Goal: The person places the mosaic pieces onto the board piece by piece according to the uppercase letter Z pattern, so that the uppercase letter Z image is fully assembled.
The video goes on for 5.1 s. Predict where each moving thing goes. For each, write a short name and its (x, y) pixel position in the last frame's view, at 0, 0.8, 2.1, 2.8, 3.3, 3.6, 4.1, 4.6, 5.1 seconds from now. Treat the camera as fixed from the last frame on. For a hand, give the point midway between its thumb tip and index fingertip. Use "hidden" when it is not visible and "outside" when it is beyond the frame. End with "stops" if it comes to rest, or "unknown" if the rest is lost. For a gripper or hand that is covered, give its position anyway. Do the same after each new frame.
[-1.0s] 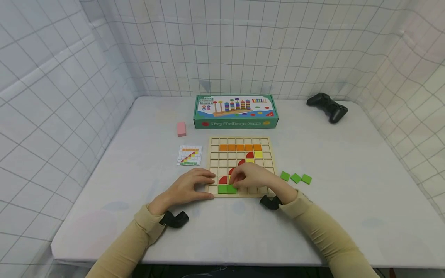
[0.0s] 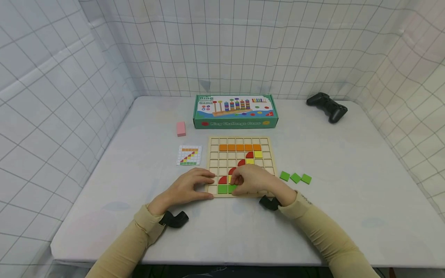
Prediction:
green square mosaic tile: (284, 176) (284, 176) (284, 176) (284, 176) (284, 176) (283, 173) (286, 169) (287, 169) (271, 172)
right hand: (226, 190) (263, 169) (278, 172) (277, 174) (276, 175) (276, 172) (278, 170) (281, 169) (266, 169)

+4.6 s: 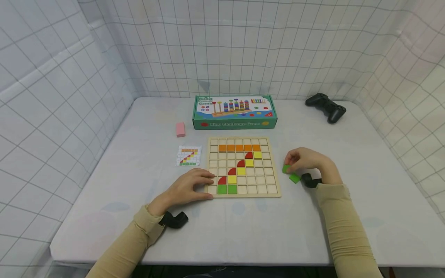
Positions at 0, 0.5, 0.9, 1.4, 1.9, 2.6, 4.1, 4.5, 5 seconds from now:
green square mosaic tile: (286, 169) (270, 172) (251, 183) (242, 188) stops
right hand: (280, 170) (265, 169) (245, 179) (236, 184) (246, 174) (282, 163) (285, 175) stops

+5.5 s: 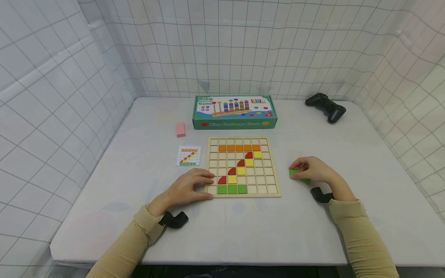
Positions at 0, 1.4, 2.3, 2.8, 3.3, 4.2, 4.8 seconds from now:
green square mosaic tile: (293, 173) (261, 178) (253, 186) stops
right hand: (283, 173) (254, 176) (246, 182) (246, 186) (252, 177) (285, 165) (293, 170)

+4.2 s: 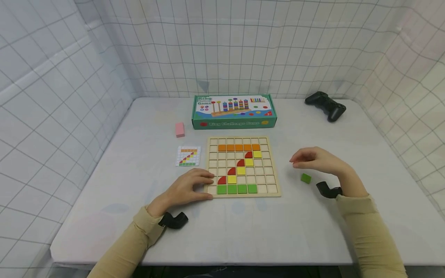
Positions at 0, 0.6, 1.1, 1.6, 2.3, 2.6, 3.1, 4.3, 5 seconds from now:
green square mosaic tile: (306, 178) (306, 178) (305, 178) (306, 178) (305, 177) (305, 177) (305, 177) (272, 168) (263, 182)
right hand: (285, 164) (294, 169) (297, 175) (298, 177) (298, 177) (297, 178) (297, 178) (266, 168) (257, 181)

